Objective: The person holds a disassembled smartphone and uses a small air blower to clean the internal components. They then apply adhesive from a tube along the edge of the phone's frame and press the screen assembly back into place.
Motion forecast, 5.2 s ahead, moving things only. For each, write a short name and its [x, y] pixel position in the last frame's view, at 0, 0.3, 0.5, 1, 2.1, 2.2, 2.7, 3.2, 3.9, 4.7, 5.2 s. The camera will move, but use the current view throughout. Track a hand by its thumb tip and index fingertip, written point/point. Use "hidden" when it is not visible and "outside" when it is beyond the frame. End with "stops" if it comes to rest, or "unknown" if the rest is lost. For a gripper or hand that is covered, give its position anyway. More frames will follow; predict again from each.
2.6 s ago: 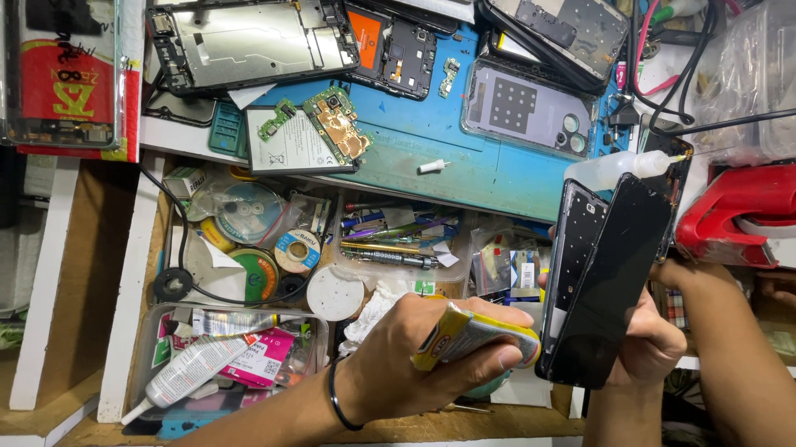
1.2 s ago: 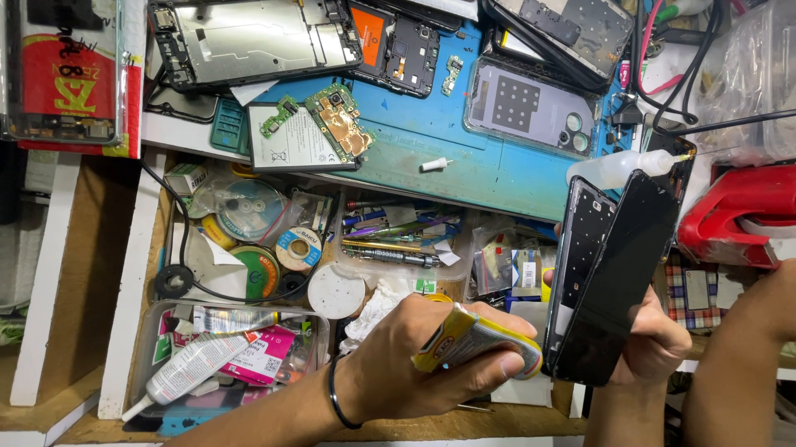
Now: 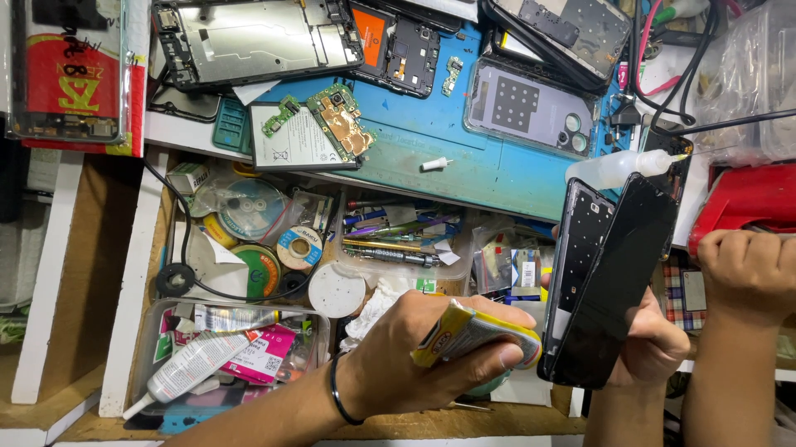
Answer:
yellow and silver adhesive tube: [478, 335] [479, 338] [481, 339] [477, 336] [480, 341] [480, 343] [476, 341] [474, 339] [322, 186] [472, 339] [474, 343]
black phone frame with white dots: [577, 264] [578, 265] [578, 265] [576, 265] [578, 265] [578, 265] [579, 264] [578, 268] [594, 275] [582, 269] [577, 269]
black phone screen panel: [613, 282] [613, 282] [614, 281] [612, 284] [614, 281] [614, 282] [616, 284] [617, 288] [634, 289] [622, 289] [617, 288]
left hand: [510, 354]/[523, 325] [512, 355]/[528, 329] [515, 355]/[531, 337] [509, 352]/[525, 326] [514, 360]/[530, 339] [514, 363]/[524, 348] [512, 363]/[526, 343] [509, 357]/[526, 330] [320, 176]/[370, 179] [506, 360]/[526, 336] [510, 361]/[529, 335]
right hand: [620, 320]/[601, 226] [619, 321]/[597, 231] [620, 321]/[604, 224] [622, 322]/[597, 229] [622, 320]/[599, 228] [622, 318]/[603, 229] [628, 325]/[596, 242] [628, 329]/[596, 243] [642, 331]/[624, 226] [633, 329]/[604, 239] [628, 330]/[601, 243]

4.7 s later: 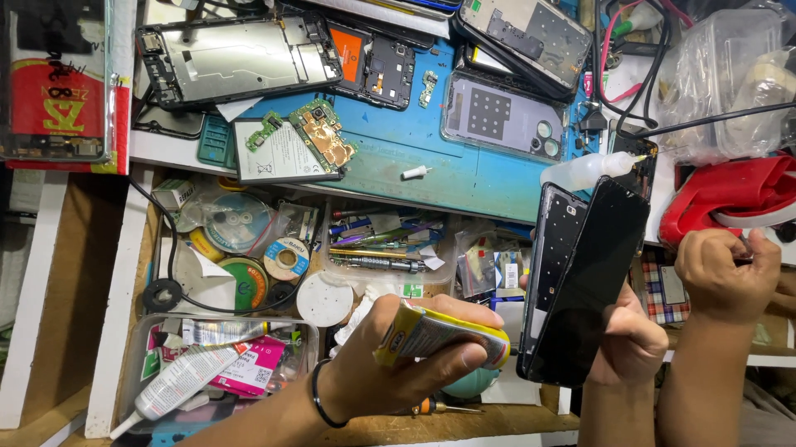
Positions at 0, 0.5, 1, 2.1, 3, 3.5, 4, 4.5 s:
left hand: [476, 352]/[495, 330] [480, 353]/[498, 328] [478, 353]/[496, 330] [478, 361]/[495, 340] [482, 363]/[500, 342] [483, 356]/[497, 336] [482, 365]/[498, 347] [479, 362]/[496, 345]
right hand: [599, 320]/[570, 238] [595, 321]/[568, 242] [593, 325]/[572, 236] [597, 325]/[566, 246] [597, 326]/[573, 255] stops

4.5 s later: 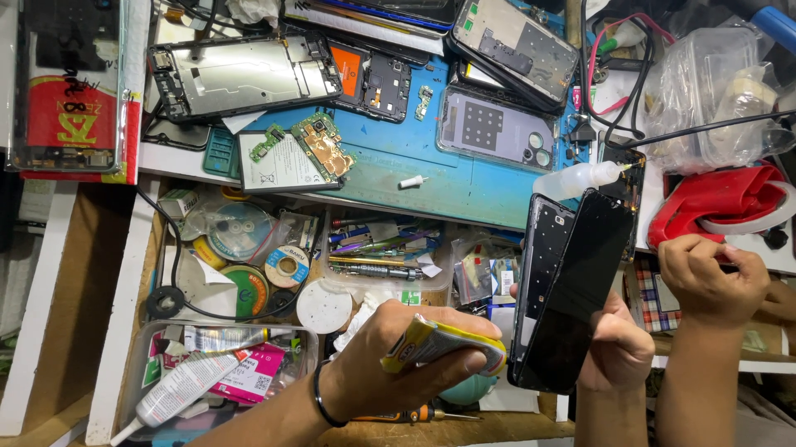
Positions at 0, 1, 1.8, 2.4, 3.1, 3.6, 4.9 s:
yellow and silver adhesive tube: [443, 345] [279, 221] [227, 276] [129, 306] [142, 264] hidden [146, 282]
black phone frame with white dots: [541, 277] [542, 277] [532, 285] [531, 287] [526, 282] [529, 287] [507, 284]
black phone screen panel: [576, 292] [578, 297] [570, 312] [572, 309] [567, 308] [571, 311] [569, 316]
left hand: [477, 357]/[493, 343] [286, 219]/[318, 207] [233, 284]/[234, 274] [123, 319]/[90, 332] [132, 285]/[102, 281] [145, 261]/[135, 246] [586, 391]/[582, 264]
right hand: [589, 329]/[562, 257] [598, 334]/[581, 284] [591, 349]/[576, 296] [594, 349]/[577, 305] [590, 346]/[576, 303] [594, 347]/[575, 297] [570, 347]/[551, 284]

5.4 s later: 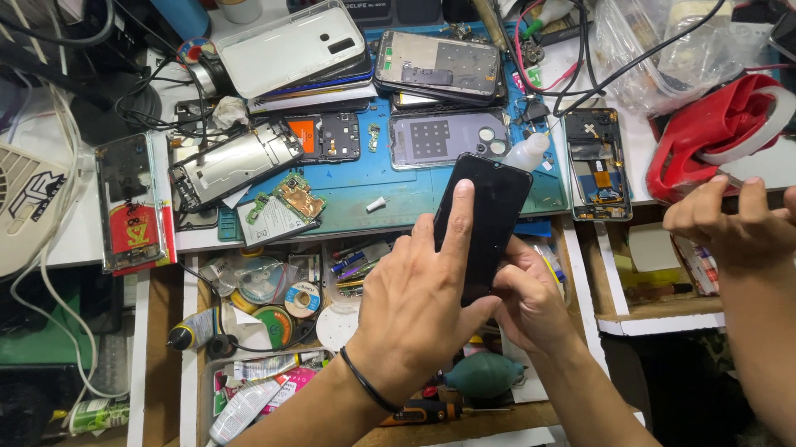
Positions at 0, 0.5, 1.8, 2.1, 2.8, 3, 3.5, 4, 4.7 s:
black phone frame with white dots: hidden hidden [497, 255] [478, 266] [455, 274] [452, 275] [462, 270] [479, 265] [477, 263]
black phone screen panel: [481, 230] [480, 226] [467, 248] [441, 261] [417, 269] [407, 273] [416, 270] [444, 265] [452, 275]
left hand: [494, 306]/[466, 182] [482, 290]/[466, 179] [473, 310]/[445, 191] [455, 313]/[422, 204] [432, 322]/[402, 220] [419, 320]/[393, 228] [430, 314]/[405, 222] [448, 319]/[439, 223] [446, 328]/[447, 241]
right hand: [490, 280]/[469, 227] [478, 273]/[461, 224] [531, 271]/[529, 205] [520, 279]/[511, 215] [527, 268]/[484, 216] [533, 267]/[489, 219] [529, 269]/[490, 218] [512, 279]/[469, 232] [497, 292]/[466, 241]

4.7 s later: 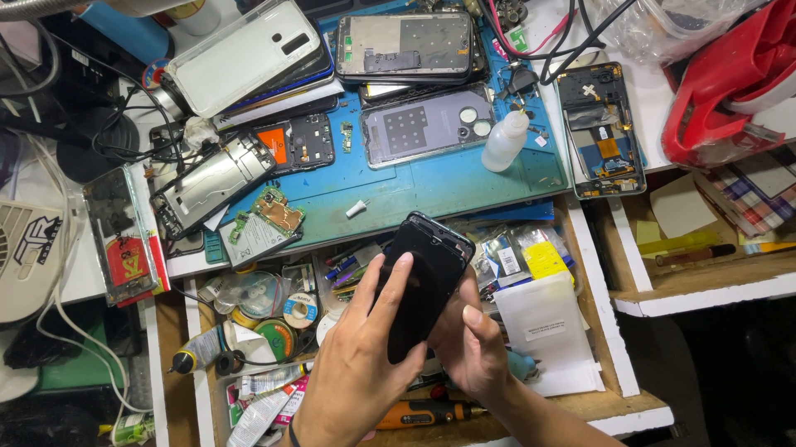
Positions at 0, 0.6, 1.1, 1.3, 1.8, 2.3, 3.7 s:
black phone frame with white dots: [444, 276] [439, 277] [434, 285] [433, 286] [427, 292] [424, 292] [450, 289]
black phone screen panel: [420, 291] [415, 290] [419, 290] [418, 291] [389, 289] [386, 290] [423, 291]
left hand: [420, 346]/[408, 255] [418, 346]/[402, 253] [418, 346]/[402, 255] [417, 348]/[401, 255] [407, 347]/[384, 247] [400, 342]/[378, 245] [432, 360]/[411, 263]
right hand: [465, 309]/[433, 250] [446, 315]/[434, 248] [445, 317]/[431, 253] [445, 319]/[432, 251] [456, 313]/[429, 242] [470, 290]/[416, 246] [466, 331]/[429, 265]

